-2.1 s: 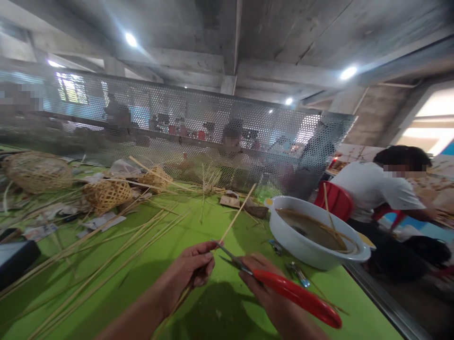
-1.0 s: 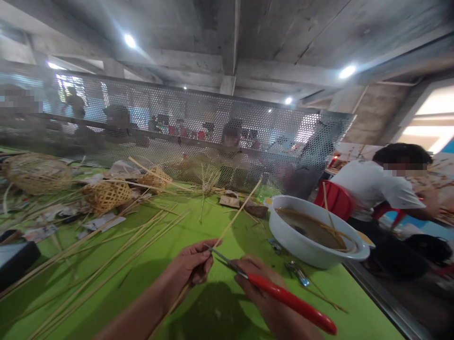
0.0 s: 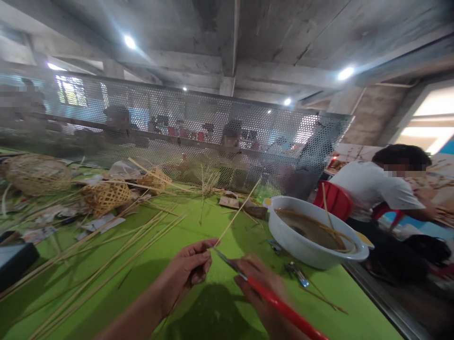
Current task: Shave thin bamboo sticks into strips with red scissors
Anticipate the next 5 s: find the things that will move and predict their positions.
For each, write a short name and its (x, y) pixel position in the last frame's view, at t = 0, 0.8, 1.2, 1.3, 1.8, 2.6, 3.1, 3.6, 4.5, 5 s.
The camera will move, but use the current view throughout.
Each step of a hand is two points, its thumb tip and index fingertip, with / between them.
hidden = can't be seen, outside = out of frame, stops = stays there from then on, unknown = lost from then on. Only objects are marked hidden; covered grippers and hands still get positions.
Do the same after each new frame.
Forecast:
red and yellow scissors: (257, 286) (268, 271) (273, 275) (273, 275) (273, 275) (273, 275) (273, 275) (273, 275) (265, 274) (261, 261)
thin bamboo stick: (216, 245) (209, 242) (227, 245) (246, 241) (268, 237) (272, 237) (277, 237) (289, 222) (222, 229) (221, 217)
left hand: (211, 253)/(219, 243) (207, 245)/(212, 247) (223, 256)/(223, 263) (233, 265)/(231, 274) (229, 290)/(231, 293) (245, 269)/(244, 278) (235, 270)/(236, 278) (236, 269)/(235, 274) (218, 240)/(220, 246) (213, 236)/(215, 241)
right hand: (240, 274)/(230, 265) (276, 265)/(255, 247) (251, 255)/(241, 246) (235, 248)/(227, 252) (275, 220)/(261, 227) (272, 232)/(265, 234) (261, 242)/(255, 243) (246, 246)/(243, 249) (288, 287)/(267, 259) (281, 265)/(274, 254)

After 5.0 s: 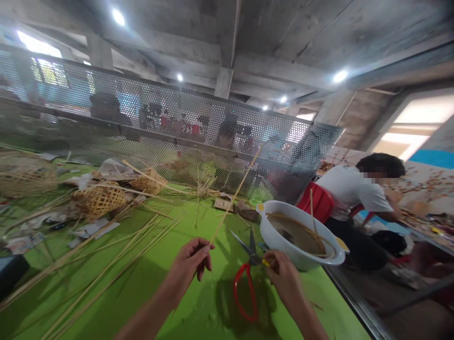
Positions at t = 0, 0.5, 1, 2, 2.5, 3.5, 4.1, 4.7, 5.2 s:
red and yellow scissors: (253, 265) (254, 269) (256, 273) (263, 267) (284, 257) (255, 274) (253, 279) (265, 273) (276, 267)
thin bamboo stick: (219, 228) (226, 221) (222, 235) (226, 231) (224, 251) (225, 251) (221, 251) (224, 252) (234, 262)
left hand: (211, 247)/(213, 251) (209, 249)/(210, 252) (210, 255)/(213, 257) (203, 258)/(207, 260) (218, 262)/(224, 257) (220, 260)/(225, 253) (219, 258)/(223, 251) (221, 259)/(222, 260) (232, 283)/(227, 283)

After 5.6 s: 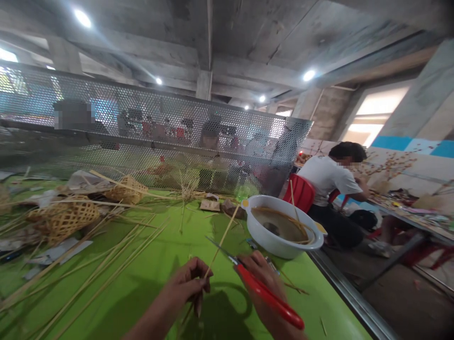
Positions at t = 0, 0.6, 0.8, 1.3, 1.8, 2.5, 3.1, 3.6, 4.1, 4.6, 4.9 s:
red and yellow scissors: (254, 266) (245, 271) (239, 280) (242, 274) (234, 282) (233, 286) (240, 280) (252, 263) (235, 279) (252, 262) (233, 279)
thin bamboo stick: (210, 267) (208, 262) (202, 272) (206, 260) (202, 259) (196, 261) (200, 258) (202, 255) (199, 256) stops
left hand: (210, 279)/(209, 277) (204, 266)/(210, 256) (205, 271)/(209, 264) (202, 266)/(209, 255) (202, 263)/(206, 253) (198, 264)/(204, 250) stops

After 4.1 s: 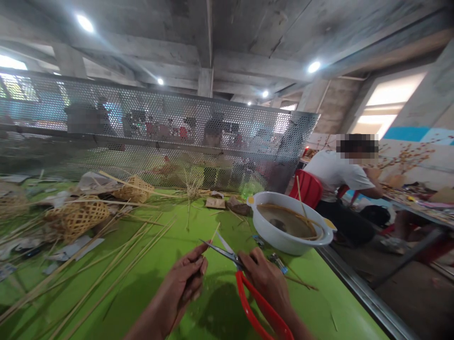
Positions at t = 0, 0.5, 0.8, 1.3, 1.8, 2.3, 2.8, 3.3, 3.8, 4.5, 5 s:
red and yellow scissors: (242, 275) (259, 258) (240, 274) (262, 260) (237, 279) (262, 262) (249, 271) (241, 276) (260, 257) (255, 257) (250, 267)
right hand: (245, 264)/(240, 258) (259, 254)/(252, 247) (243, 264)/(237, 258) (262, 253)/(253, 244) (243, 267)/(236, 260) (260, 255)/(251, 245) (248, 258)/(243, 255) (245, 264)/(238, 259) (264, 254)/(253, 246) (258, 255)/(251, 250) (250, 259)/(244, 255)

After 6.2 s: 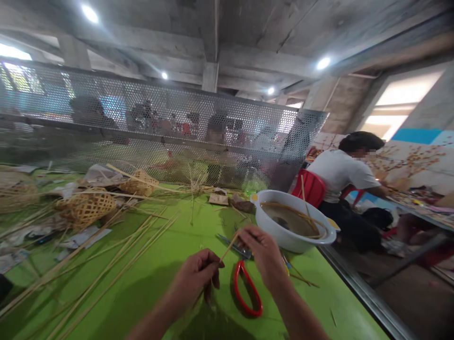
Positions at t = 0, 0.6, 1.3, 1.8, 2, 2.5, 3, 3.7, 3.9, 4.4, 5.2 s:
thin bamboo stick: (216, 265) (221, 269) (223, 268) (222, 268) (221, 269) (221, 269) (231, 285) (235, 287) (228, 285) (221, 267) (216, 262)
left hand: (222, 263)/(221, 270) (225, 267)/(223, 274) (227, 269)/(226, 272) (221, 261)/(226, 270) (222, 262)/(224, 270) (223, 261)/(221, 271) (213, 251)/(215, 261) (232, 281)/(241, 278) (232, 276)/(235, 292) (227, 267)/(222, 276) (220, 260)/(219, 268)
right hand: (239, 232)/(238, 240) (234, 243)/(232, 253) (238, 241)/(234, 251) (241, 240)/(235, 249) (241, 240)/(236, 249) (243, 238)/(238, 248) (256, 232)/(252, 242) (260, 231)/(252, 238) (256, 233)/(248, 238) (235, 248)/(232, 257) (242, 250)/(240, 253)

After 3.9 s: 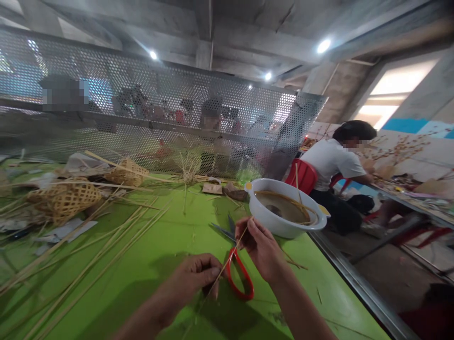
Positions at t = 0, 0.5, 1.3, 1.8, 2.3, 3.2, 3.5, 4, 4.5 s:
red and yellow scissors: (238, 253) (238, 253) (238, 253) (240, 251) (247, 238) (238, 249) (234, 254) (231, 261) (237, 247)
thin bamboo stick: (219, 275) (212, 257) (208, 252) (198, 251) (190, 246) (196, 244) (196, 244) (193, 244) (191, 252)
left hand: (224, 266)/(227, 281) (219, 257)/(214, 266) (212, 250)/(211, 258) (202, 243)/(207, 238) (195, 238)/(200, 231) (200, 240)/(202, 243) (200, 241)/(201, 244) stops
right hand: (249, 222)/(241, 228) (227, 238)/(224, 247) (234, 239)/(233, 242) (259, 250)/(247, 241) (250, 238)/(245, 223) (231, 244)/(233, 251) (230, 245)/(233, 249) (221, 250)/(227, 249) (233, 240)/(234, 240)

